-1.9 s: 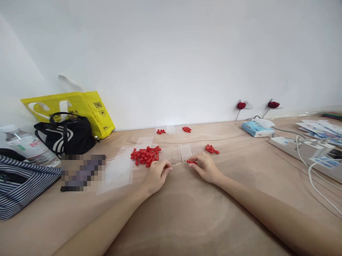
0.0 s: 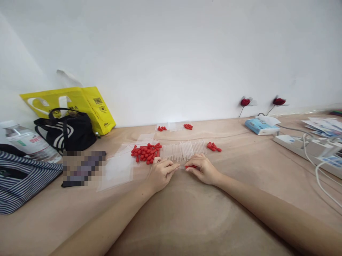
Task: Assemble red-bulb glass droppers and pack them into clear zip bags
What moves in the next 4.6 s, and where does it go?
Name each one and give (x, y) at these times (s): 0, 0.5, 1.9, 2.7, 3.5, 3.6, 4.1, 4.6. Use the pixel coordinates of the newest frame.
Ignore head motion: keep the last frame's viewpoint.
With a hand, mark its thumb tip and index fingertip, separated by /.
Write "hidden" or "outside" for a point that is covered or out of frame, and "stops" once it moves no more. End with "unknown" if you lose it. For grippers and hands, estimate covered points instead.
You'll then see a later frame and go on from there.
red rubber bulb: (189, 167) (189, 167) (188, 169) (189, 158) (190, 153) (195, 143) (204, 138) (203, 141)
clear glass dropper tube: (181, 167) (180, 167) (180, 169) (179, 163) (181, 161) (188, 157) (209, 150) (208, 151)
left hand: (176, 168)/(181, 167) (177, 167)/(181, 167) (178, 170)/(181, 172) (177, 166)/(179, 166) (180, 168)/(182, 163) (181, 169)/(182, 160) (179, 168)/(180, 165) (179, 169)/(180, 168)
right hand: (187, 170)/(186, 170) (186, 169)/(184, 169) (186, 172)/(183, 171) (187, 166)/(188, 151) (184, 157)/(184, 152) (190, 147)/(189, 143) (202, 141)/(207, 137) (207, 143)/(211, 147)

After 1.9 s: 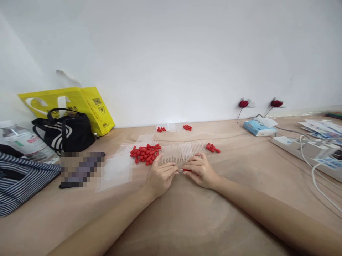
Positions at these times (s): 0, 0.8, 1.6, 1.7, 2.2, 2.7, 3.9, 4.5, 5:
red rubber bulb: (187, 171) (188, 160) (189, 155) (194, 144) (203, 140) stops
clear glass dropper tube: (179, 171) (178, 165) (180, 162) (187, 158) (207, 151) (207, 152) (207, 152) hidden hidden
red rubber bulb: hidden hidden hidden hidden hidden hidden (207, 146) (193, 167) (190, 167)
left hand: (177, 171)/(180, 173) (176, 167)/(178, 167) (179, 170)/(181, 164) (180, 170)/(181, 161) (178, 170)/(179, 166) (178, 170)/(179, 169) (183, 151)/(180, 151) (168, 171)/(166, 173) (176, 171)/(175, 173)
right hand: (185, 173)/(182, 172) (186, 167)/(187, 152) (183, 158)/(184, 153) (189, 148)/(188, 144) (201, 142)/(206, 138) (206, 144)/(209, 148) (209, 142)/(210, 145) (193, 171)/(191, 168) (190, 171)/(189, 170)

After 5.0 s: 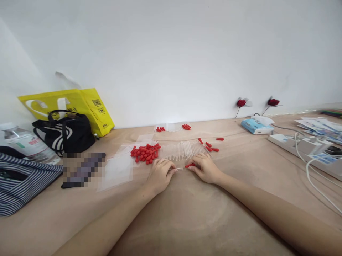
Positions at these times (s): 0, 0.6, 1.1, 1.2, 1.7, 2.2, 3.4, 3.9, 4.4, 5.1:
red rubber bulb: (189, 165) (187, 167) (187, 170) (186, 170) (187, 169) (186, 167) (187, 165) (188, 160) (205, 134) (204, 142)
clear glass dropper tube: (178, 169) (179, 167) (179, 171) (179, 170) (179, 170) (179, 168) (179, 166) (179, 164) (204, 147) (208, 151)
right hand: (190, 169)/(188, 168) (185, 170)/(182, 171) (184, 172)/(182, 174) (184, 172)/(182, 173) (183, 172)/(182, 172) (181, 170)/(179, 170) (185, 167)/(184, 167) (185, 166)/(185, 159) (203, 136)/(206, 130) (209, 142)/(212, 145)

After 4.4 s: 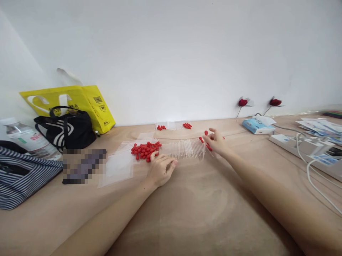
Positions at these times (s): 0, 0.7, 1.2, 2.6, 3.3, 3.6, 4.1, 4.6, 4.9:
red rubber bulb: (206, 133) (205, 141) stops
red rubber bulb: hidden hidden (211, 139) (194, 166) (189, 164) (188, 165) (188, 167) (190, 165) (190, 162)
clear glass dropper tube: hidden hidden hidden (178, 149) (180, 165) (180, 167) (180, 168) (180, 166) (181, 164)
left hand: (176, 162)/(178, 163) (177, 164)/(177, 168) (173, 161)/(173, 159) (176, 150)/(177, 150) (174, 167)/(178, 167) (174, 166)/(177, 167) (175, 168)/(179, 169) (177, 168)/(181, 169) (178, 165)/(182, 164)
right hand: (204, 135)/(207, 129) (210, 141)/(213, 144) (208, 141)/(212, 146) (194, 169)/(190, 165) (187, 165)/(185, 165) (186, 167)/(185, 167) (187, 169)/(186, 170) (186, 169)/(186, 168) (186, 166)/(185, 165)

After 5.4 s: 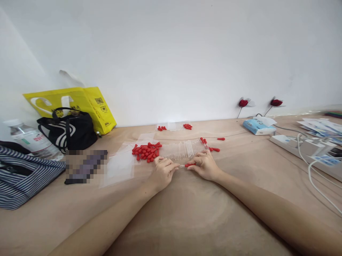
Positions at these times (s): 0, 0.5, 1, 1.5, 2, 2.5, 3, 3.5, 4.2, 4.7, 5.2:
red rubber bulb: (190, 165) (190, 166) (193, 159) (215, 134) (208, 142) stops
clear glass dropper tube: (181, 166) (181, 167) (184, 163) (218, 145) (213, 152) (213, 152) (213, 152) hidden hidden hidden hidden
red rubber bulb: (221, 139) (221, 139) (221, 139) (221, 139) (221, 139) (222, 134) (196, 168) (196, 168) (192, 159) (188, 161) (188, 164)
left hand: (177, 167)/(180, 167) (177, 167)/(180, 168) (181, 168)/(182, 165) (180, 167)/(181, 164) (180, 167)/(181, 166) (175, 165)/(174, 168) (182, 150)/(180, 150) (189, 148)/(183, 146) (174, 164)/(176, 165) stops
right hand: (187, 168)/(187, 167) (188, 168)/(187, 168) (187, 163)/(187, 161) (213, 137)/(212, 134) (220, 138)/(219, 137) (222, 136)/(221, 134) (195, 170)/(192, 170) (195, 170)/(192, 168) (193, 161)/(190, 161) (189, 163)/(184, 162) (187, 165)/(184, 167)

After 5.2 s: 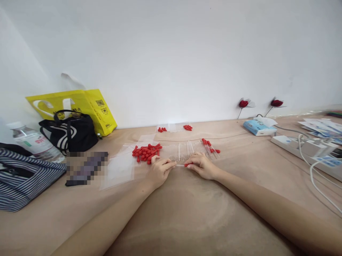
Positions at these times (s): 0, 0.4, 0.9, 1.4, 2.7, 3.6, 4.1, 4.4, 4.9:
red rubber bulb: (188, 165) (189, 165) (190, 165) (191, 162) (221, 134) (214, 143) stops
clear glass dropper tube: (180, 166) (180, 166) (181, 165) (182, 164) (222, 146) hidden hidden (222, 152) (222, 152)
red rubber bulb: (217, 151) (217, 151) (217, 151) (217, 151) (217, 151) (218, 149) (213, 146) (194, 161) (192, 166)
left hand: (173, 165)/(178, 166) (174, 166)/(178, 166) (176, 166)/(181, 167) (177, 166)/(182, 166) (181, 168)/(183, 165) (177, 165)/(178, 166) (182, 153)/(177, 153) (181, 149)/(177, 150) (178, 167)/(176, 168)
right hand: (187, 166)/(184, 168) (186, 167)/(185, 168) (186, 168)/(185, 168) (187, 166)/(187, 166) (217, 136)/(216, 136) (218, 153)/(217, 152) (212, 150)/(213, 151) (197, 165)/(192, 163) (191, 172)/(189, 167)

